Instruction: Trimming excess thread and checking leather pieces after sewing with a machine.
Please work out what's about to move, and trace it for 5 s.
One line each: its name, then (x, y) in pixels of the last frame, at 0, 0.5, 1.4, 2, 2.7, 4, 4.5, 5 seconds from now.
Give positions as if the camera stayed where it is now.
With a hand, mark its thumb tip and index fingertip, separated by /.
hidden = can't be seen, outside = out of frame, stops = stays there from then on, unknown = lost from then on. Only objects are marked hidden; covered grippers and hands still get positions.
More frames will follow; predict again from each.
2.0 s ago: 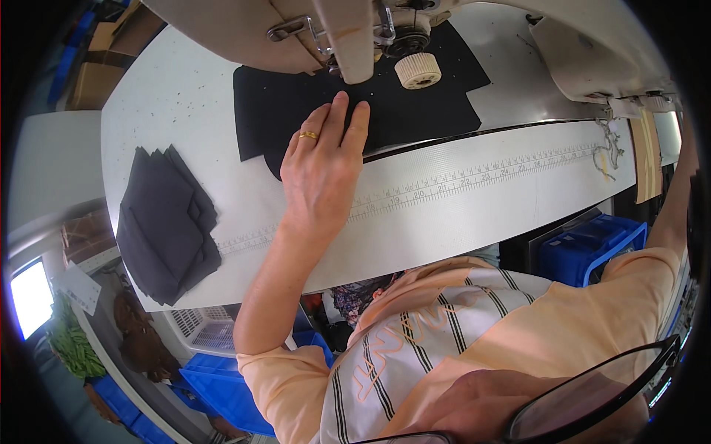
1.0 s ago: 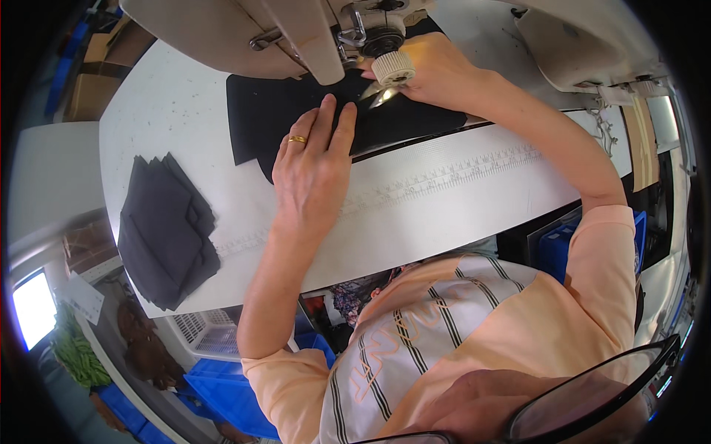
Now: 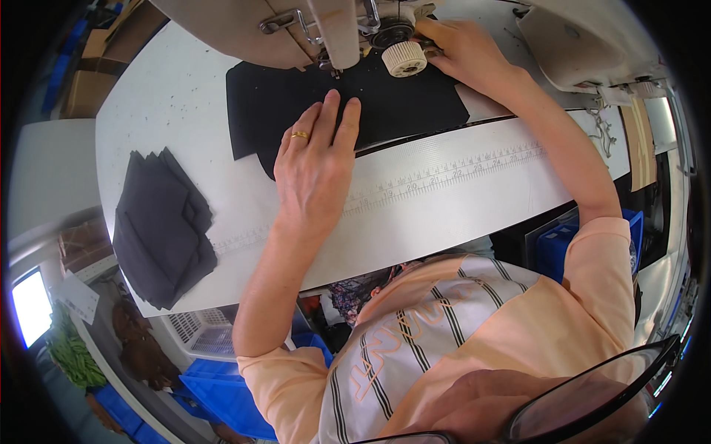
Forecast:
black perforated leather piece: (349, 88) (347, 85) (345, 76) (335, 223) (335, 223) (337, 214) (311, 206) (312, 205)
thread snips: (431, 51) (491, 43) (494, 40) (504, 29) (361, 211) (484, 103) (386, 224) (361, 207)
left hand: (337, 142)/(347, 107) (338, 138)/(348, 102) (334, 128)/(342, 91) (343, 304)/(328, 285) (324, 221)/(317, 220) (336, 277)/(341, 256) (298, 217)/(312, 213) (299, 219)/(312, 213)
right hand: (415, 54)/(413, 40) (482, 41)/(475, 30) (478, 36)/(481, 28) (491, 22)/(492, 24) (363, 224)/(369, 201) (464, 107)/(469, 91) (380, 226)/(364, 219) (343, 223)/(343, 215)

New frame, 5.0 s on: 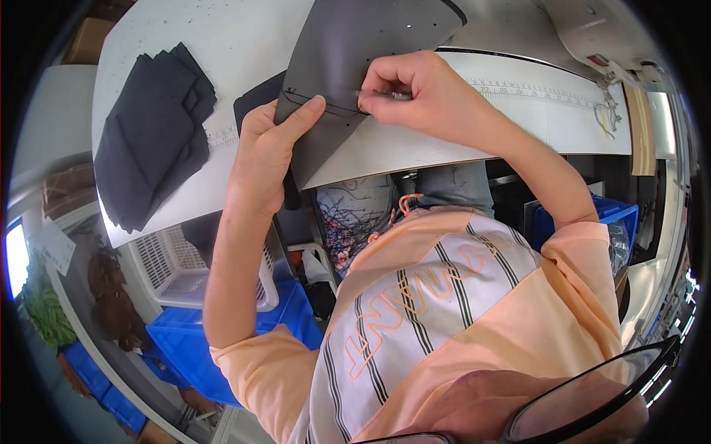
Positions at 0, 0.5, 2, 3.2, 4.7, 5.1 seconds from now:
black perforated leather piece: (331, 100) (330, 101) (332, 99) (331, 96) (372, 138) (192, 376)
thread snips: (389, 97) (391, 111) (357, 125) (367, 112) (539, 50) (541, 54)
left hand: (320, 99)/(332, 103) (319, 97)/(330, 102) (321, 100)/(327, 100) (321, 100)/(327, 101) (364, 193)/(381, 161) (215, 405)/(191, 389)
right hand: (369, 109)/(367, 105) (375, 121)/(371, 111) (366, 118)/(365, 102) (365, 112)/(365, 101) (516, 35)/(522, 49) (524, 37)/(523, 44)

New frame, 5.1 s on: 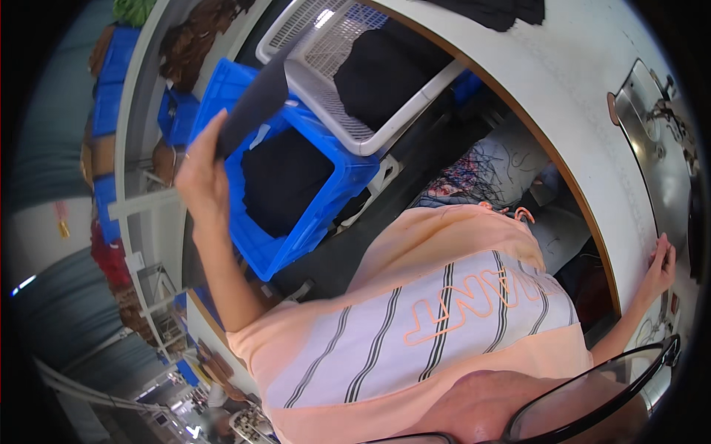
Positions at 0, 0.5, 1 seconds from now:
black perforated leather piece: (256, 102) (301, 183) hidden
black perforated leather piece: (483, 9) (483, 9) outside
left hand: (220, 151)/(227, 113) (313, 125)/(311, 114) outside

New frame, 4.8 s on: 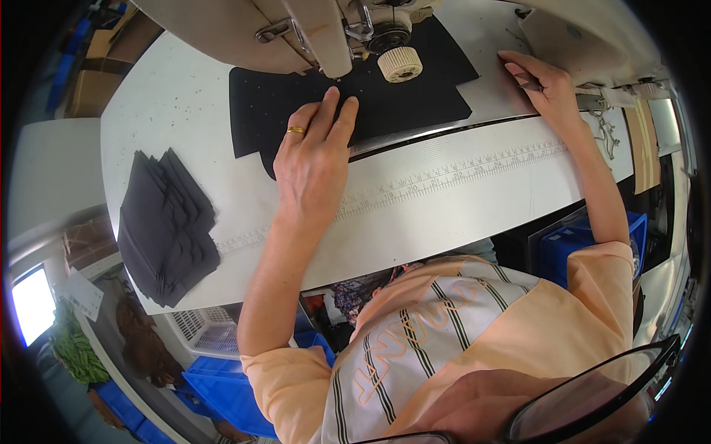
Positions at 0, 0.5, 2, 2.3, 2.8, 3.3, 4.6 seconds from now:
black perforated leather piece: (350, 89) (348, 83) (340, 231) (340, 231) (340, 231) (340, 231) (347, 220)
thread snips: (530, 83) (528, 79) (535, 64) (539, 68) (416, 192) (367, 214) (474, 136)
left hand: (335, 139)/(348, 104) (336, 134)/(348, 90) (315, 269)/(305, 261) (334, 221)/(319, 213) (331, 223)/(325, 216) (330, 223)/(327, 213) (351, 288)/(360, 260)
right hand: (518, 69)/(504, 53) (513, 68)/(505, 53) (518, 60)/(516, 47) (524, 57)/(517, 40) (410, 207)/(411, 178) (370, 225)/(375, 206) (456, 146)/(464, 126)

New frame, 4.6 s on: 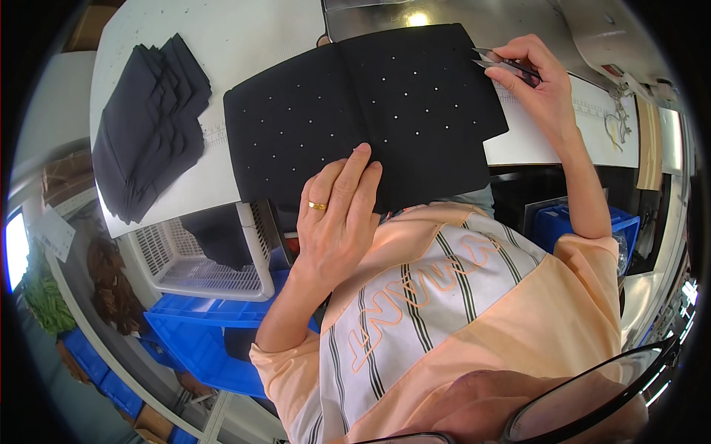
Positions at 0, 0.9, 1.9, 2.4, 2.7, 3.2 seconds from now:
black perforated leather piece: (362, 120) (201, 230) (257, 340) hidden hidden hidden
thread snips: (509, 67) (512, 63) (441, 40) (481, 49) (478, 51) (470, 54)
left hand: (352, 203)/(373, 163) (161, 259)/(167, 236) (286, 346)/(265, 339) (133, 158)/(128, 154) (148, 119)/(136, 126) (141, 114)/(135, 124)
right hand: (489, 71)/(500, 56) (495, 67)/(499, 53) (422, 49)/(416, 37) (462, 53)/(462, 38) (460, 59)/(461, 44) (452, 60)/(457, 47)

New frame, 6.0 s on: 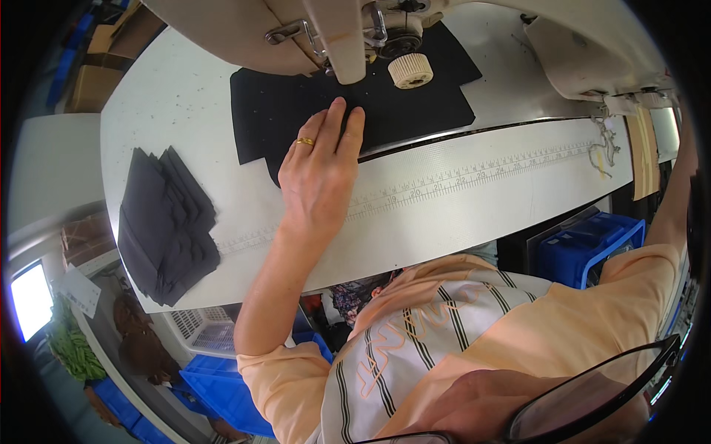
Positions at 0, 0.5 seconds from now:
left hand: (334, 146)/(354, 110) (320, 166)/(323, 141)

